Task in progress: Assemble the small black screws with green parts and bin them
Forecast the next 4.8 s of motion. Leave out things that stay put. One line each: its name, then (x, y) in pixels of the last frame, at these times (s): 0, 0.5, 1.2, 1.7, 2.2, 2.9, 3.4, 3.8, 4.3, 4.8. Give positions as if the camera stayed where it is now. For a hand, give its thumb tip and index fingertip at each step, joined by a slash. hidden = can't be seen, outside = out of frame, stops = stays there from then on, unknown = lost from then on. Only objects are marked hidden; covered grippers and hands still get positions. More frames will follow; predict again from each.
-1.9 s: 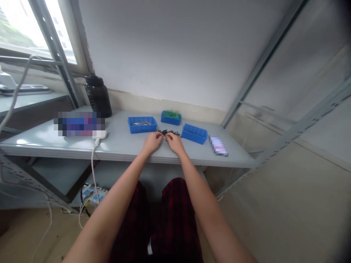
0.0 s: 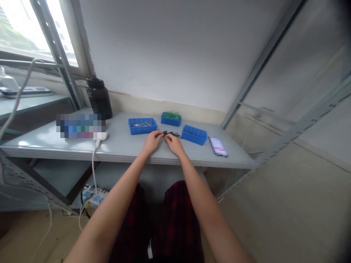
small black screw: (165, 136) (197, 127) hidden hidden hidden hidden hidden hidden hidden hidden
left hand: (162, 135)/(164, 135) (163, 140)/(165, 139) (163, 141)/(165, 141) stops
right hand: (165, 138)/(162, 140) (198, 128)/(196, 129) (169, 141)/(168, 138) (171, 140)/(169, 140) (175, 139)/(171, 138) (170, 139)/(168, 138) (169, 141)/(168, 139) stops

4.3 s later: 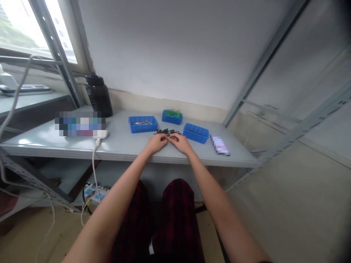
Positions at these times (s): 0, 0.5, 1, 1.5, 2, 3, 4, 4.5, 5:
small black screw: (168, 137) (169, 137) (169, 137) (169, 137) (169, 137) (169, 136) (169, 137) (179, 130) hidden
left hand: (167, 140)/(168, 142) (167, 139)/(168, 140) (167, 139)/(169, 140) (168, 138)/(169, 140) (168, 138)/(169, 140) (168, 137)/(169, 140) (168, 138)/(169, 140) (167, 138)/(167, 138) (161, 137)/(161, 135)
right hand: (169, 140)/(169, 139) (171, 139)/(169, 139) (171, 139)/(169, 139) (171, 139)/(169, 139) (171, 139)/(169, 139) (172, 138)/(169, 138) (169, 141)/(168, 141) (180, 130)/(178, 130) (178, 134)/(175, 132)

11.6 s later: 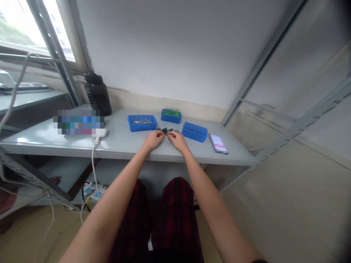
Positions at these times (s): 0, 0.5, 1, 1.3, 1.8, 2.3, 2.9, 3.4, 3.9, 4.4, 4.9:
small black screw: (166, 134) (166, 135) (166, 134) (166, 135) (166, 134) (166, 134) (166, 135) (166, 135) (166, 135) (166, 134) (192, 123)
right hand: (168, 135)/(166, 135) (168, 135)/(166, 135) (168, 135)/(166, 135) (168, 135)/(166, 135) (168, 135)/(166, 136) (168, 135)/(166, 136) (168, 136)/(166, 135) (168, 135)/(166, 135) (168, 136)/(166, 135) (168, 135)/(166, 134) (192, 124)/(191, 123)

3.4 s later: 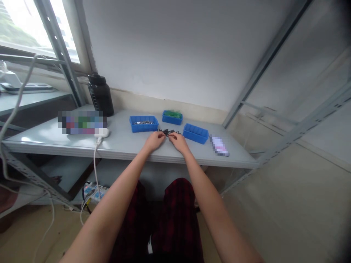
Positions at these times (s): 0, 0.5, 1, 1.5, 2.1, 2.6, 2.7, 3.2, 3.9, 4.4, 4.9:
small black screw: (167, 136) (167, 136) (168, 135) (193, 125) hidden hidden hidden hidden hidden hidden hidden
left hand: (164, 137)/(166, 138) (165, 137)/(166, 138) (165, 137)/(166, 138) (165, 138)/(166, 137) (165, 140)/(166, 139) (167, 135)/(167, 137) (168, 135)/(168, 137) (165, 132)/(166, 136) (169, 127)/(170, 128) stops
right hand: (169, 137)/(167, 136) (169, 137)/(167, 136) (169, 136)/(167, 135) (193, 126)/(192, 125) (186, 133)/(185, 130) (174, 138)/(173, 138) (174, 138)/(173, 139) (174, 138)/(174, 139) (171, 131)/(170, 132) (172, 130)/(172, 134) (174, 128)/(173, 133)

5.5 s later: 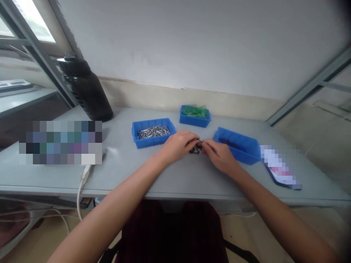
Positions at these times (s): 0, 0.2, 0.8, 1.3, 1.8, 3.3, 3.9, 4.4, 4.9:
small black screw: (201, 141) (203, 143) (202, 143) (202, 142) (203, 146) (201, 146) (201, 144) (203, 142) (208, 140)
left hand: (197, 142)/(199, 141) (201, 144)/(201, 144) (199, 148)/(201, 149) (198, 145)/(199, 144) (202, 147)/(202, 146) (198, 148)/(199, 148) (196, 149)/(197, 148) (198, 143)/(198, 144) (198, 142)/(196, 142)
right hand: (203, 145)/(203, 152) (200, 148)/(199, 155) (206, 144)/(201, 145) (207, 144)/(203, 143) (201, 150)/(200, 154) (203, 147)/(201, 152) (205, 145)/(203, 146) (206, 144)/(204, 146) (210, 142)/(208, 143)

